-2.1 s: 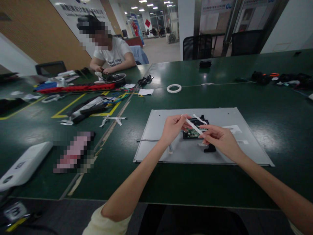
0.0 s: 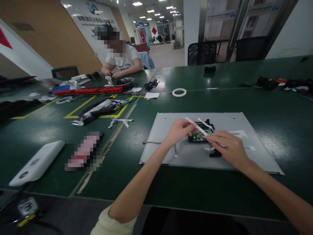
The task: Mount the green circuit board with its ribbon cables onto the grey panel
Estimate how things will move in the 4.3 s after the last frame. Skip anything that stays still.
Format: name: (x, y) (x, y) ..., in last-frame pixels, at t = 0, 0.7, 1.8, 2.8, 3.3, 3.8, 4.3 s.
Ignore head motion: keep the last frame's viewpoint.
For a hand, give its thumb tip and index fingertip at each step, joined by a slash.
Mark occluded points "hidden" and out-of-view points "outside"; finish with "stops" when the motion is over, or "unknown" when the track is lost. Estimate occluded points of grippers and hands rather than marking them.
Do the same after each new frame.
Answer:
white tape strip: (197, 127) (187, 122) (180, 135) (179, 138) stops
left hand: (196, 124)/(197, 127) (175, 138)/(178, 130) (180, 134)/(181, 131) (176, 126)/(179, 119) (173, 126)/(180, 121) (175, 131)/(183, 131) (174, 131)/(181, 130)
right hand: (212, 142)/(204, 139) (197, 129)/(189, 125) (180, 151)/(176, 146) (177, 162)/(177, 163) stops

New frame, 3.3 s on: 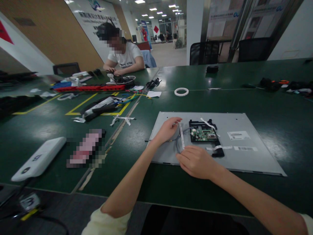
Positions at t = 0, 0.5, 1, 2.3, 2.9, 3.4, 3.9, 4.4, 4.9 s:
left hand: (176, 125)/(182, 120) (178, 130)/(186, 130) (177, 130)/(184, 129) (182, 124)/(182, 126) (183, 124)/(182, 125) (184, 124)/(184, 122) (183, 123)/(184, 120) (184, 125)/(183, 120) (182, 125)/(183, 124)
right hand: (180, 161)/(180, 161) (180, 161)/(180, 162) (181, 161)/(181, 161) (183, 154)/(180, 153) stops

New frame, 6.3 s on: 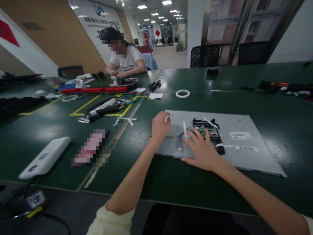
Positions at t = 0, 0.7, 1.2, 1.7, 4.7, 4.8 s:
grey metal panel: (214, 141) (250, 137) (285, 136) (287, 114) (285, 108) (285, 108)
green circuit board with black frame and cables: (207, 133) (239, 127) (285, 130) (300, 121) (269, 112) (263, 113)
white tape strip: (185, 131) (216, 117) (258, 114) (287, 114) (238, 109) (232, 110)
white tape strip: (222, 145) (245, 139) (293, 150) hidden (283, 124) (278, 126)
white tape strip: (212, 124) (247, 121) (294, 124) hidden hidden hidden
left hand: (168, 118)/(171, 115) (171, 120)/(174, 119) (172, 122)/(175, 121) (174, 125)/(176, 125) (177, 126)/(179, 126) (177, 126)/(179, 126)
right hand: (183, 159)/(184, 141) (207, 131)/(214, 122) (241, 120)/(252, 118) (264, 120)/(277, 117) (284, 121)/(281, 112) (277, 122)/(274, 113)

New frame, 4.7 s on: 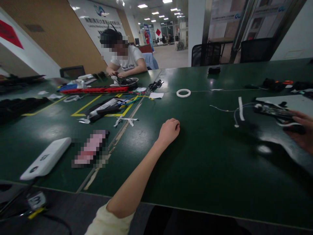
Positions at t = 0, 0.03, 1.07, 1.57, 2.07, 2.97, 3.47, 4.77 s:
grey metal panel: (296, 106) (296, 106) (296, 106) (298, 116) outside (293, 125) (253, 131) (230, 136)
green circuit board with black frame and cables: (274, 112) (268, 113) (229, 133) (229, 133) (229, 133) (234, 115) (228, 115) (225, 125)
white tape strip: (241, 108) (235, 110) (207, 136) (207, 136) (208, 134) (211, 129) hidden (206, 134)
white tape strip: (289, 125) (283, 126) (246, 144) (246, 144) (246, 144) (254, 131) (243, 132) (239, 141)
white tape strip: hidden hidden (233, 124) (233, 124) (233, 124) (242, 107) (237, 107) (233, 120)
left hand: (178, 126)/(180, 127) (178, 126)/(180, 127) (178, 126)/(181, 126) (182, 125)/(184, 124) (229, 146)/(226, 120) (230, 127)/(231, 99) (223, 127)/(230, 100) (222, 137)/(220, 118)
right hand: (290, 121)/(288, 112) (283, 122)/(280, 113) (298, 125)/(311, 117) (297, 131)/(304, 127) (283, 127)/(288, 126) (257, 129)/(258, 121) (234, 147)/(228, 133) (257, 131)/(252, 124)

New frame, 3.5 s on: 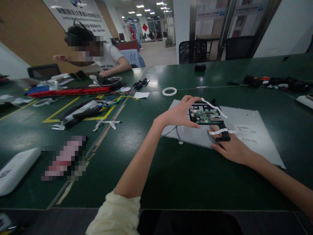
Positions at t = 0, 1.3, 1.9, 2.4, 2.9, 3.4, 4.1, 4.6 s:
grey metal panel: (220, 133) (203, 137) (194, 141) stops
green circuit board with black frame and cables: (206, 115) (205, 125) (202, 131) (198, 134) (198, 134) (198, 136) (196, 134) (196, 134)
white tape strip: hidden (186, 135) (179, 139) (175, 142) (175, 143) (172, 130) stops
white tape strip: (223, 131) (220, 139) (215, 142) (211, 146) stops
white tape strip: (214, 107) (212, 120) (207, 123) (203, 126) stops
left hand: (199, 128)/(205, 101) (201, 137)/(200, 118) (193, 143)/(196, 125) (188, 149)/(192, 127) (186, 148)/(192, 126) (194, 133)/(195, 129) (191, 133)/(194, 127) (198, 123)/(198, 123)
right hand: (214, 146)/(209, 132) (235, 128)/(232, 121) (231, 131)/(227, 123) (227, 133)/(223, 124) (227, 132)/(223, 124) (222, 131)/(216, 126) (216, 132)/(208, 132) (217, 132)/(210, 132)

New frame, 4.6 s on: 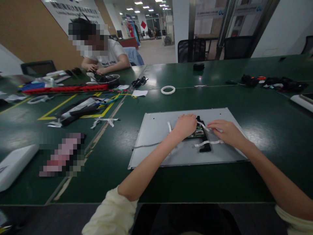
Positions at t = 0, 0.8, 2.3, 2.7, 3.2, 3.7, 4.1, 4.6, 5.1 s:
white tape strip: (206, 142) (206, 142) (206, 142) (206, 142) (206, 138) (210, 134) (208, 138) (208, 140) (207, 142)
left hand: (196, 120)/(195, 121) (194, 122)/(196, 120) (201, 127)/(201, 132) (202, 134)/(200, 139) (205, 130)/(205, 135) (208, 136)/(211, 138) (205, 138)/(204, 142) (203, 143)/(200, 148) (201, 147)/(199, 151)
right hand: (214, 129)/(207, 129) (212, 131)/(203, 131) (213, 144)/(210, 143) (212, 141)/(211, 139) (213, 136)/(209, 130) (213, 136)/(209, 132) (213, 139)/(210, 139) (213, 141)/(210, 142) (212, 142)/(211, 143)

